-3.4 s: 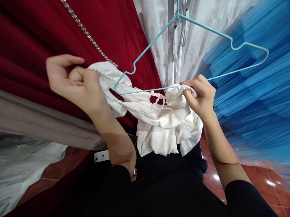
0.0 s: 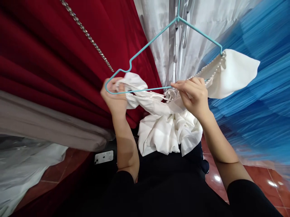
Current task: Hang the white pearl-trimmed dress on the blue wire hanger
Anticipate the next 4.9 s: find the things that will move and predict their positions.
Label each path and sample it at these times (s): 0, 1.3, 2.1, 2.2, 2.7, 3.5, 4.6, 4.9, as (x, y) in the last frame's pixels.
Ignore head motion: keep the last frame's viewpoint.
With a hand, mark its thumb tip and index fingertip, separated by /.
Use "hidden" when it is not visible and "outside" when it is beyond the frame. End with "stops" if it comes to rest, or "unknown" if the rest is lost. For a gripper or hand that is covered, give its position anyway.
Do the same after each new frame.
white pearl-trimmed dress: (169, 118) (170, 118) (175, 117) (174, 119) (171, 122) (167, 121) (168, 120) (170, 122)
light blue wire hanger: (178, 19) (173, 16) (173, 17) (171, 18) (175, 18) (180, 19) (179, 20) (178, 21)
left hand: (124, 80)/(124, 80) (142, 89)/(151, 87) (142, 84)/(148, 86) (143, 84)/(149, 86) (148, 90)/(152, 88) (117, 70)/(119, 63) (158, 140)/(160, 130) (161, 141)/(159, 142)
right hand: (180, 87)/(170, 86) (208, 69)/(216, 51) (254, 80)/(251, 75) (248, 90)/(245, 85) (187, 90)/(179, 87) (196, 89)/(186, 86) stops

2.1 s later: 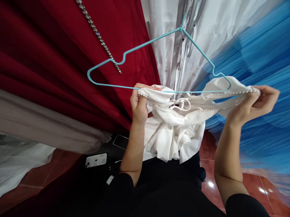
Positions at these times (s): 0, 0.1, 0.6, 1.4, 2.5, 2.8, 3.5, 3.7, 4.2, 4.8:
white pearl-trimmed dress: (176, 124) (175, 126) (172, 128) (167, 127) (167, 124) (169, 127) (166, 134) (167, 134) (174, 132) (174, 131)
light blue wire hanger: (181, 29) (180, 29) (183, 30) (187, 31) (186, 31) (185, 32) (186, 32) (185, 32) (184, 32) (181, 31)
left hand: (146, 89)/(151, 91) (147, 89)/(151, 90) (151, 95)/(154, 93) (120, 72)/(122, 66) (155, 144)/(157, 134) (158, 146)/(156, 147) (150, 146)/(160, 133) (161, 112)/(164, 98) (172, 95)/(177, 95) (169, 95)/(173, 96)
right hand: (252, 93)/(249, 88) (246, 102)/(244, 96) (189, 97)/(181, 94) (197, 97)/(188, 93) (196, 96)/(188, 91) (197, 95)/(188, 91) (195, 94)/(187, 90) (195, 94)/(187, 90) (252, 93)/(260, 86) (257, 61)/(259, 63)

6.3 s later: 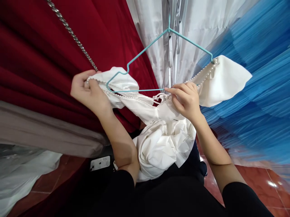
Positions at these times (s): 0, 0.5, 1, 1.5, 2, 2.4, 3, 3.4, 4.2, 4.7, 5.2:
white pearl-trimmed dress: (162, 128) (163, 134) (167, 133) (166, 132) (165, 136) (163, 132) (161, 130) (160, 131) (163, 132) (166, 132) (167, 131)
light blue wire hanger: (169, 30) (168, 29) (165, 28) (162, 28) (165, 29) (170, 28) (171, 30) (170, 30) (171, 29) (168, 29) (167, 30)
left hand: (98, 80)/(97, 72) (149, 93)/(154, 91) (143, 89)/(146, 90) (142, 86)/(143, 89) (147, 88)/(148, 89) (126, 99)/(118, 93) (102, 77)/(102, 71) (106, 80)/(109, 77) (168, 88)/(178, 85) (164, 95)/(178, 91) (161, 94)/(174, 90)
right hand: (174, 94)/(164, 90) (170, 97)/(162, 93) (198, 75)/(204, 63) (227, 75)/(229, 79) (180, 94)/(173, 91) (185, 90)/(180, 87) (186, 92)/(181, 87) (186, 91)/(182, 87) (187, 91)/(181, 86) (237, 83)/(257, 75) (249, 63)/(261, 46)

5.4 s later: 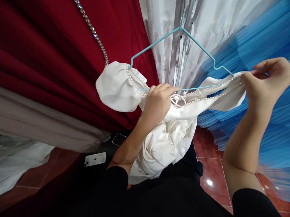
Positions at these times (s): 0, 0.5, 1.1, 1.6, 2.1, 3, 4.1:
left hand: (166, 93)/(179, 90) (166, 92)/(180, 91) (173, 90)/(181, 91) (123, 68)/(130, 60) (139, 91)/(140, 89) (169, 93)/(176, 89) (170, 94)/(178, 89)
right hand: (249, 76)/(253, 65) (251, 74)/(259, 67) (176, 96)/(175, 85) (181, 93)/(175, 88) (181, 93)/(174, 88) (210, 77)/(213, 68) (201, 102)/(197, 100)

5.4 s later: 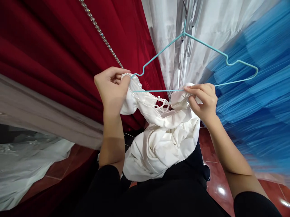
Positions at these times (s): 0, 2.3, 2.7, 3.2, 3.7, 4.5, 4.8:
white pearl-trimmed dress: (163, 131) (170, 129) (170, 131) (167, 128) (167, 126) (170, 130) (172, 128)
left hand: (132, 70)/(131, 71) (167, 93)/(179, 90) (169, 91)/(179, 90) (146, 82)/(138, 67) (114, 75)/(116, 76) (168, 90)/(173, 87) (169, 90)/(171, 88)

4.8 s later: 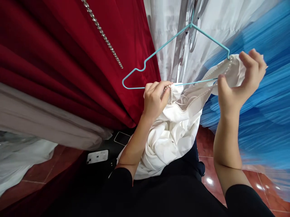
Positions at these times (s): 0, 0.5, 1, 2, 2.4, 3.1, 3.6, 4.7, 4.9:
white pearl-trimmed dress: (172, 127) (170, 126) (171, 128) (166, 128) (165, 128) (165, 129) (166, 129) (169, 127) (168, 127)
left hand: (170, 87)/(172, 85) (163, 86)/(166, 86) (166, 86)/(168, 87) (124, 92)/(122, 88) (127, 69)/(129, 63) (122, 71)/(129, 64) (146, 70)/(149, 62) (169, 90)/(180, 91) (169, 90)/(179, 91)
right hand: (220, 76)/(236, 55) (232, 63)/(233, 56) (216, 94)/(215, 90) (193, 89)/(185, 88) (193, 90)/(186, 89) (192, 90)/(184, 88) (191, 90)/(184, 88) (260, 71)/(267, 65) (256, 65)/(259, 63)

